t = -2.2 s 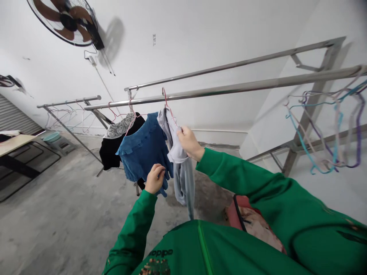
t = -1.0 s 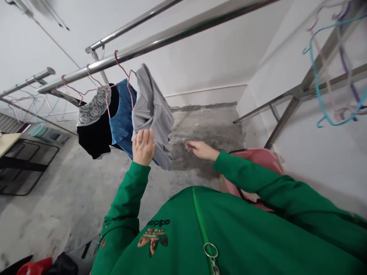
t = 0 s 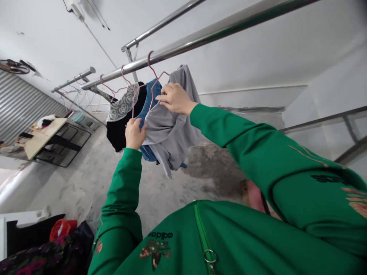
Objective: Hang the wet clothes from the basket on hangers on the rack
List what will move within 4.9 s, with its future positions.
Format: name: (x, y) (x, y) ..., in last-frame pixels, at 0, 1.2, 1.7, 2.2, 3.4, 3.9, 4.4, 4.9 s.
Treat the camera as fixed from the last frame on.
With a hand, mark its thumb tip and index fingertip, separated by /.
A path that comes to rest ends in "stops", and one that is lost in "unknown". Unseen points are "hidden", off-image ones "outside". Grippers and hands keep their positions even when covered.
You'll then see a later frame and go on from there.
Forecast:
light gray top: (171, 126) (174, 125) (172, 121) (168, 127) (168, 122) (174, 119) (174, 119) (173, 130)
left hand: (145, 126)/(145, 122) (161, 122)/(155, 110) (154, 125)/(156, 112) (147, 125)/(150, 111) (149, 125)/(152, 111) (157, 148)/(150, 135) (144, 130)/(147, 127) (159, 116)/(159, 115)
right hand: (160, 103)/(158, 100) (179, 114)/(175, 115) unknown

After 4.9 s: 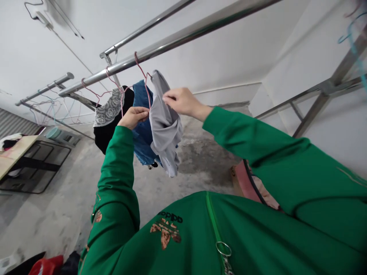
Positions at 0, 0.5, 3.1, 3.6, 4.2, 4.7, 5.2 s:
light gray top: (165, 126) (168, 125) (154, 110) stops
cream white top: hidden hidden (291, 176) (276, 178) (264, 171) (255, 146) (256, 145)
left hand: (150, 114)/(149, 114) (151, 111)/(151, 112) (217, 193)/(216, 194) (220, 195)/(219, 197) (273, 155)/(272, 164) (267, 174)/(256, 158) (216, 152)/(211, 150)
right hand: (163, 98)/(163, 104) (149, 96)/(150, 98) unknown

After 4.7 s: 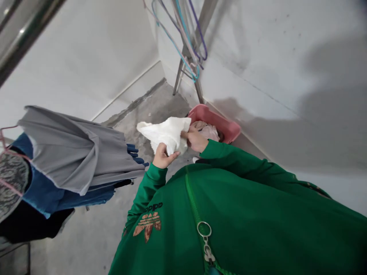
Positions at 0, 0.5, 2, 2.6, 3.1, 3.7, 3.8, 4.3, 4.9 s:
cream white top: (166, 134) (165, 135) (161, 127) (141, 152) (139, 166) (151, 161) (153, 157) (159, 151) (161, 150)
left hand: (179, 154)/(170, 144) (145, 158)/(144, 157) (139, 151)/(138, 150) (105, 156)/(101, 158) (102, 159)/(99, 160) (116, 173)/(108, 164) (118, 176)/(111, 166) (122, 169)/(120, 165) (129, 160)/(129, 159)
right hand: (175, 132)/(173, 125) (173, 112)/(165, 111) (152, 100)/(145, 92) (178, 146)/(179, 137) (171, 167)/(165, 166) (169, 142)/(172, 138) (170, 138)/(172, 133) (172, 132)/(178, 122) (169, 133)/(181, 124)

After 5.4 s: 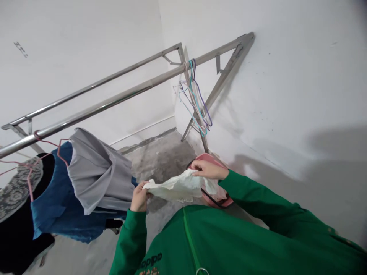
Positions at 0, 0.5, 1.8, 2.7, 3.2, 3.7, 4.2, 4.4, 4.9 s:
cream white top: (175, 188) (160, 211) (153, 191) (168, 193) (162, 195) (162, 197) (163, 191) stops
pale pink wire hanger: hidden (191, 93) (185, 181) (176, 170) (169, 168) (163, 165) (158, 169) (156, 175) (149, 174)
left hand: (150, 185)/(149, 185) (160, 191)/(156, 197) (149, 176)/(151, 181) (158, 180)/(159, 180) (153, 180)/(155, 182) (149, 179)/(150, 184) (143, 181)/(143, 185) (140, 187)/(140, 192) (133, 187)/(135, 184)
right hand: (191, 175)/(197, 172) (193, 111)/(198, 108) (191, 181)/(192, 186) (179, 191)/(174, 190) (176, 188)/(170, 186) (172, 201)/(162, 197) (186, 191)/(183, 189) (190, 180)/(189, 180) (192, 178)/(191, 178)

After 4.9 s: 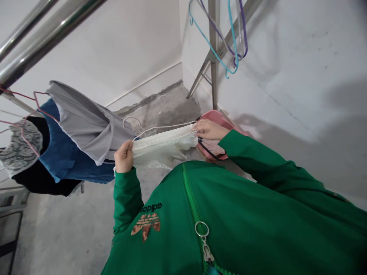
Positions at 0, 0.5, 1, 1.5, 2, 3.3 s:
cream white top: (163, 148) (167, 147) (163, 147) (172, 142) (172, 138) (189, 141)
pale pink wire hanger: (147, 131) (156, 133) (157, 132) (164, 117) (165, 117) (157, 108)
left hand: (131, 144)/(133, 142) (136, 145)/(138, 142) (136, 143)/(139, 142) (138, 145)/(136, 139) (139, 143)/(139, 143) (135, 149)/(132, 142)
right hand: (194, 135)/(193, 135) (195, 134)/(193, 133) (191, 125)/(187, 125) (195, 113)/(192, 115) (195, 111)/(194, 114) (196, 122)/(196, 124)

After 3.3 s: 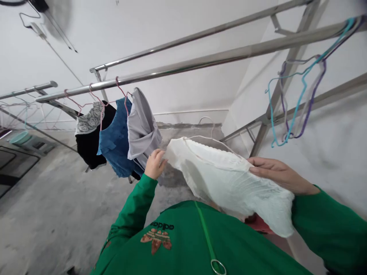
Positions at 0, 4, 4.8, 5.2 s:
cream white top: (227, 182) (167, 124) stops
pale pink wire hanger: (211, 139) (158, 90) stops
white top with blue trim: hidden (208, 172) (196, 185) (204, 173)
left hand: (167, 160)/(166, 153) (158, 156)/(168, 152) (203, 169)/(204, 174) (178, 173)/(183, 168)
right hand: (247, 169)/(243, 170) (250, 153)/(239, 156) (199, 180)/(198, 156) (211, 164)/(208, 162)

